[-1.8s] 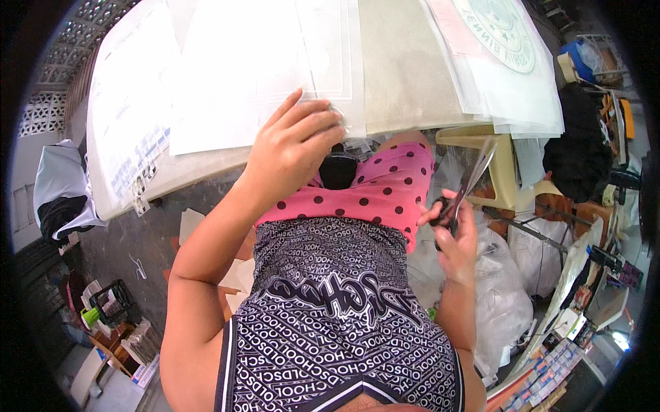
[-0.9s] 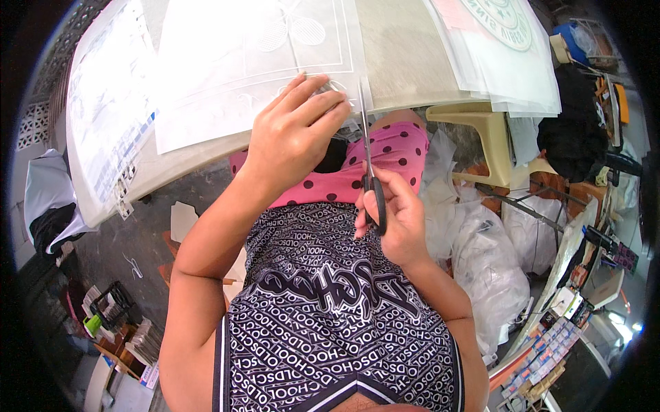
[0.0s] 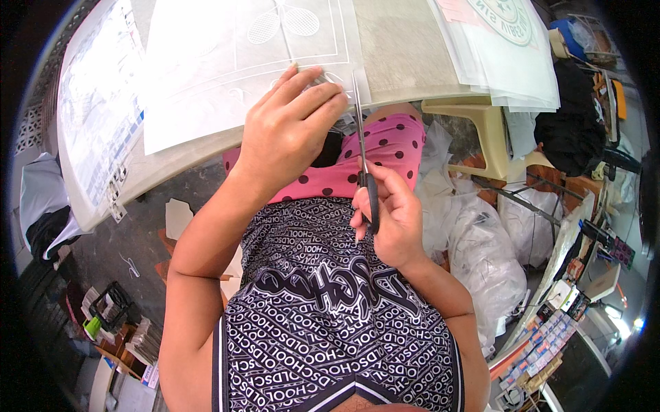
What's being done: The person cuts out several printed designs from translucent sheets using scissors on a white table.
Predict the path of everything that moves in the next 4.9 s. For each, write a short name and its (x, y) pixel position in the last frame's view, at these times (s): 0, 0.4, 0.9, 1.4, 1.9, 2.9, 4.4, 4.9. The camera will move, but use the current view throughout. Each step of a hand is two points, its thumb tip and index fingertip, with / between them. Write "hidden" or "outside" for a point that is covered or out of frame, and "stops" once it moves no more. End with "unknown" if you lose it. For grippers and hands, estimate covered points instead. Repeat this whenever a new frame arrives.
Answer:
black-handled scissors: (364, 165) (367, 151) (365, 154) (373, 154) (381, 114) (385, 54) (374, 168) (368, 164)
translucent sheet with white Rackets Out design: (256, 43) (258, 46) (260, 51) (259, 56) (257, 63) (256, 64) (254, 44) (252, 59)
left hand: (326, 108)/(341, 96) (334, 119)/(345, 105) (336, 132)/(348, 115) (337, 151)/(351, 131) (341, 168)/(358, 154) (333, 216)/(357, 206) (298, 97)/(310, 55) (338, 102)/(350, 94)
right hand: (358, 195)/(358, 162) (359, 174)/(357, 151) (357, 172)/(361, 142) (367, 151)/(367, 115) (373, 114)/(369, 84) (381, 59)/(373, 40) (369, 196)/(369, 157) (359, 190)/(359, 154)

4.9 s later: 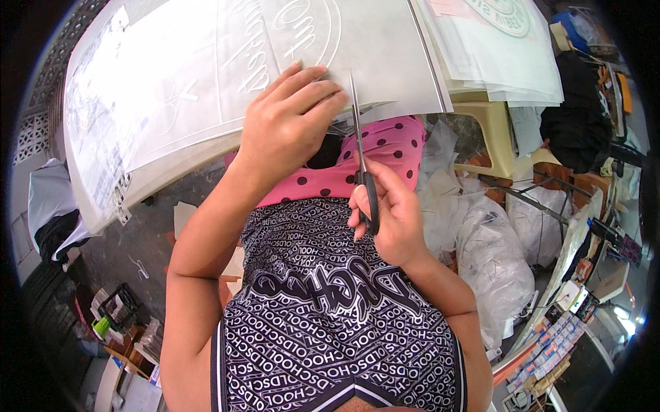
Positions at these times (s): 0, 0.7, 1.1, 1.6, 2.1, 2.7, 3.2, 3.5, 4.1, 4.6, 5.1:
black-handled scissors: (362, 165) (363, 142) (372, 136) (375, 109) (376, 62) (401, 53) (461, 199) (453, 204) (410, 158) (352, 177) (351, 172)
translucent sheet with white Rackets Out design: (242, 67) (236, 76) (227, 82) (229, 89) (224, 91) (217, 80) (229, 51) (226, 41) (220, 43) (237, 51) (238, 57)
left hand: (329, 104)/(340, 96) (334, 128)/(346, 109) (338, 135)/(350, 115) (336, 148)/(348, 132) (330, 179)/(347, 164) (303, 136)/(275, 79) (255, 100)/(254, 79) (299, 74)/(290, 39) (325, 123)/(339, 94) (305, 119)/(312, 109) (309, 120)/(315, 112)
right hand: (353, 192)/(354, 155) (352, 161)/(349, 145) (358, 139)/(352, 125) (367, 116)/(355, 102) (372, 56)/(355, 64) (389, 79)/(406, 35) (453, 212)/(465, 205) (441, 211)/(452, 203) (403, 175)/(402, 157) (350, 206)/(353, 162) (346, 198)/(349, 157)

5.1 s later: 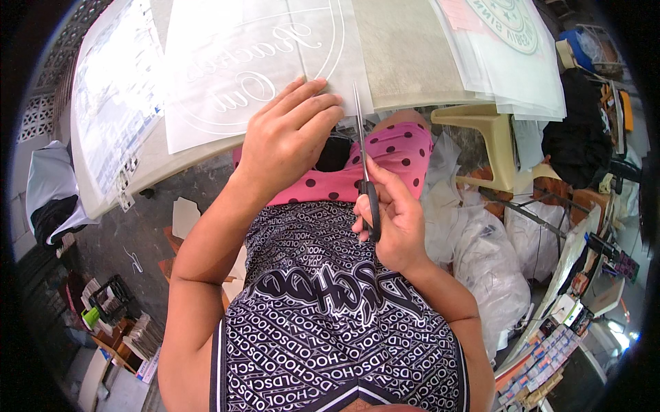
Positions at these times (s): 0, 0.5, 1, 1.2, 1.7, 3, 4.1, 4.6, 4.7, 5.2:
black-handled scissors: (365, 173) (366, 177) (366, 152) (366, 157) (369, 146) (372, 67) outside (376, 48) (385, 69) (508, 188)
translucent sheet with white Rackets Out design: (264, 49) (267, 51) (266, 48) (261, 45) (258, 48) (256, 65) (256, 69) (259, 64) (240, 63) (138, 103)
left hand: (328, 118)/(336, 111) (327, 120)/(336, 110) (339, 131)/(349, 117) (337, 134)/(348, 118) (335, 144)/(348, 126) (325, 181)/(341, 170) (334, 218)/(352, 199) (200, 187)/(219, 153) (203, 177)/(220, 151) (39, 128)/(44, 127)
right hand: (360, 198)/(364, 159) (362, 201)/(366, 162) (358, 177)/(362, 145) (358, 180)/(362, 147) (361, 154)/(361, 122) (367, 67)/(358, 57) outside (401, 79)/(392, 34) (407, 93)/(400, 55) (493, 186)/(507, 183)

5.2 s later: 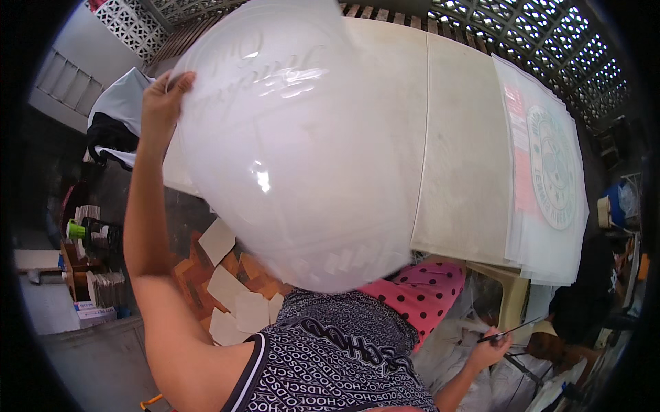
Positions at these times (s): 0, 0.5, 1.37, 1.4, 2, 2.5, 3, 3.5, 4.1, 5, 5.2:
black-handled scissors: (505, 333) (459, 344) (400, 351) (399, 352) (402, 348) (388, 345) (466, 339) (504, 254) (464, 303) (416, 292) (417, 291)
translucent sheet with white Rackets Out design: (294, 149) (260, 123) (322, 126) stops
translucent sheet with green oval Tennis Vibes design: (550, 170) (550, 170) (550, 170) (550, 170) (554, 179) (541, 117) outside (226, 95) (361, 147) (377, 171) (377, 171)
left hand: (190, 75)/(192, 78) (220, 61)/(218, 63) (495, 218)/(507, 213) (503, 234)/(515, 228) (515, 241)/(514, 238) (499, 73)/(501, 79) (130, 3)/(126, 9) (332, 78)/(345, 70) (401, 206)/(405, 170) (416, 245)/(427, 245) (416, 247)/(427, 245)
right hand: (494, 329)/(507, 329) (412, 373)/(420, 374) (389, 356)/(401, 364) (388, 352)/(399, 360) (392, 340)/(397, 347) (380, 340)/(379, 346) (469, 338)/(472, 338) (495, 261)/(511, 242) (452, 318)/(464, 297) (404, 303)/(420, 278) (405, 302)/(421, 278)

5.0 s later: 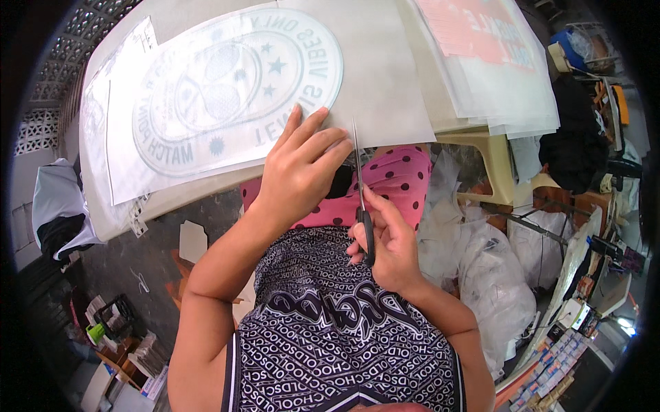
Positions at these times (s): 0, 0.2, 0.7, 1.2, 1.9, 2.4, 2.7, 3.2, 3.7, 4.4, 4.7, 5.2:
black-handled scissors: (363, 206) (364, 204) (365, 181) (370, 170) (373, 155) (369, 72) (389, 98) (447, 228) (462, 203) (360, 208) (356, 202) (355, 182)
translucent sheet with green oval Tennis Vibes design: (242, 95) (242, 96) (243, 101) (244, 106) (235, 110) (220, 116) (228, 109) (257, 61) (243, 69) (242, 75) (241, 78) (247, 83)
left hand: (333, 151)/(345, 144) (334, 153)/(345, 144) (342, 165)/(351, 152) (339, 175)/(353, 161) (343, 180)/(356, 170) (348, 216)/(351, 189) (298, 152)/(263, 110) (237, 128)/(243, 84) (316, 160)/(331, 147) unknown
right hand: (355, 227)/(362, 187) (354, 226)/(362, 186) (353, 200)/(361, 165) (362, 175)/(364, 146) (367, 155)/(363, 130) (357, 75)/(363, 67) (389, 125)/(396, 81) (442, 243)/(452, 233) (444, 218)/(460, 198) (356, 234)/(354, 204) (350, 226)/(349, 198) (346, 202)/(346, 187)

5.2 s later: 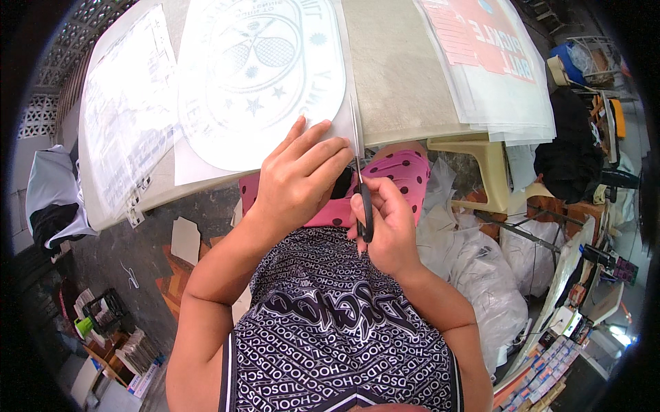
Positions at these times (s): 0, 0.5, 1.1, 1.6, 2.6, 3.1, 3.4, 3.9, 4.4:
black-handled scissors: (360, 180) (363, 171) (365, 155) (363, 123) (349, 39) (443, 110) (422, 188) (376, 195) (374, 194)
translucent sheet with green oval Tennis Vibes design: (263, 74) (263, 80) (257, 88) (256, 95) (242, 99) (242, 91) (262, 91) (267, 72) (270, 77)
left hand: (338, 163)/(346, 151) (336, 174)/(347, 163) (332, 188)/(344, 177) (329, 207)/(342, 189) (320, 263)/(330, 244) (199, 249)/(196, 224) (329, 139)/(331, 99) (351, 144)/(361, 133) (350, 140)/(361, 132)
right hand: (351, 199)/(350, 185) (356, 178)/(351, 167) (357, 155)/(350, 146) (360, 121)/(351, 121) (344, 39)/(341, 55) (446, 120)/(438, 116) (418, 209)/(415, 188) (371, 216)/(368, 195) (366, 212)/(366, 191)

